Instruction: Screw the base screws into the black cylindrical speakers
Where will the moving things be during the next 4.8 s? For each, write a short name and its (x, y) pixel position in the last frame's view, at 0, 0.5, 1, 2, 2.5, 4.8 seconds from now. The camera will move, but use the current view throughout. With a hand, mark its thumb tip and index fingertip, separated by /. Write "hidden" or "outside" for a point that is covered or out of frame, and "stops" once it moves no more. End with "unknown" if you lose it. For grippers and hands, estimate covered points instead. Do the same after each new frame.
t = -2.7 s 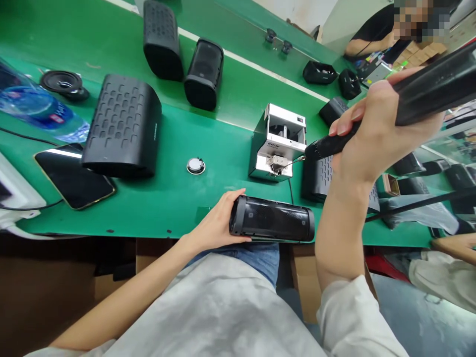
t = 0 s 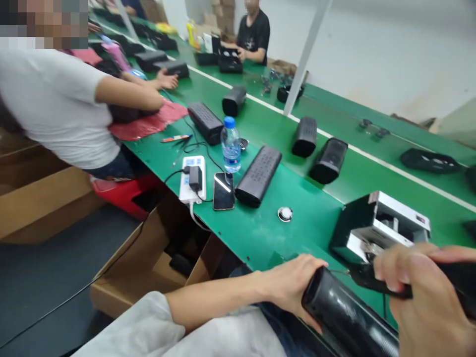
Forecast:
black electric screwdriver: (424, 278) outside outside outside hidden outside
black cylindrical speaker: (351, 319) (326, 284) (360, 324) (358, 322) stops
left hand: (316, 344)/(329, 268) (317, 333)/(326, 266) (319, 326)/(330, 264) (320, 326)/(330, 263) (320, 326)/(331, 265) (319, 322)/(330, 265)

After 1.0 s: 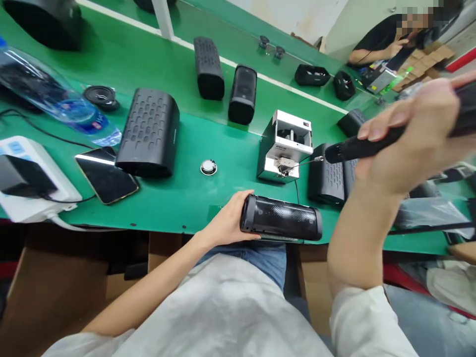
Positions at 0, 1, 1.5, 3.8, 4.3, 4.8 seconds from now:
black electric screwdriver: (405, 131) (385, 113) hidden (404, 175) (382, 186) (437, 166)
right hand: (428, 88)/(446, 84) (366, 96)/(375, 95) unknown

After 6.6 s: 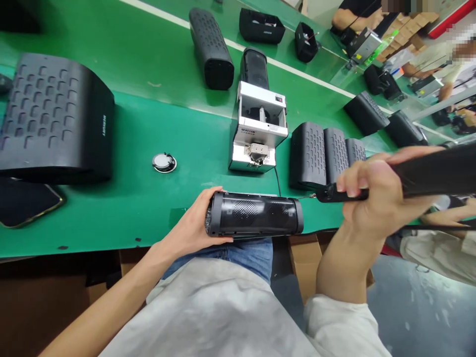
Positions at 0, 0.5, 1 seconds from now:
black electric screwdriver: (402, 178) (388, 185) hidden
right hand: (375, 170)/(403, 160) (364, 175)/(387, 168) unknown

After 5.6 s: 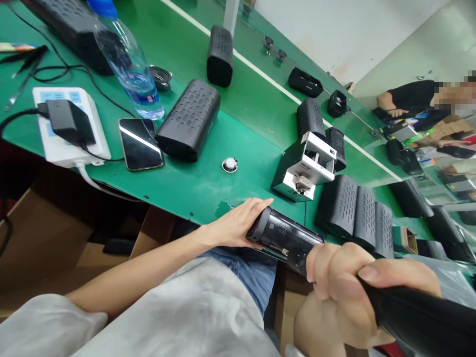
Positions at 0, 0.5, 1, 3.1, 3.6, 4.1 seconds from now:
black electric screwdriver: (383, 299) (377, 296) (437, 264) hidden (400, 298) (454, 238)
right hand: (336, 267)/(373, 280) (335, 271)/(372, 278) outside unknown

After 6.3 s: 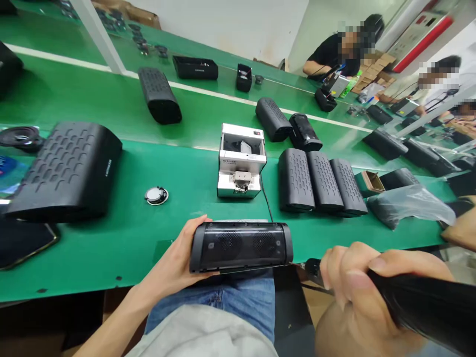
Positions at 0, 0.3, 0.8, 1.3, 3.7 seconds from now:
black electric screwdriver: (394, 295) (447, 295) (460, 306) (325, 243) (393, 157)
black cylindrical speaker: (242, 246) (242, 247) (183, 214) (231, 105) (239, 115)
black cylindrical speaker: (273, 119) (273, 119) (273, 119) (273, 119) (242, 246)
left hand: (216, 265)/(206, 218) (212, 263)/(205, 214) (161, 243)/(129, 192) (226, 124)/(205, 104) (210, 276)/(201, 212)
right hand: (341, 266)/(380, 278) (336, 257)/(366, 262) outside/(467, 268) (325, 234)/(317, 232) (354, 122)/(375, 115)

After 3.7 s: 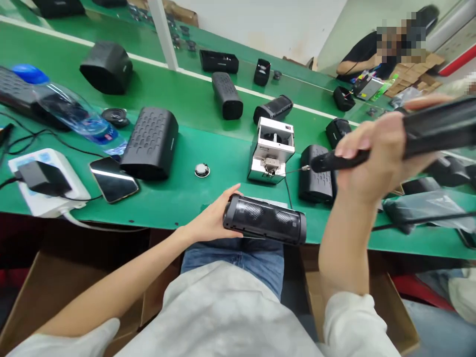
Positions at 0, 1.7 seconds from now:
black electric screwdriver: (398, 139) (259, 144)
right hand: (374, 116)/(390, 112) (248, 117)/(249, 107)

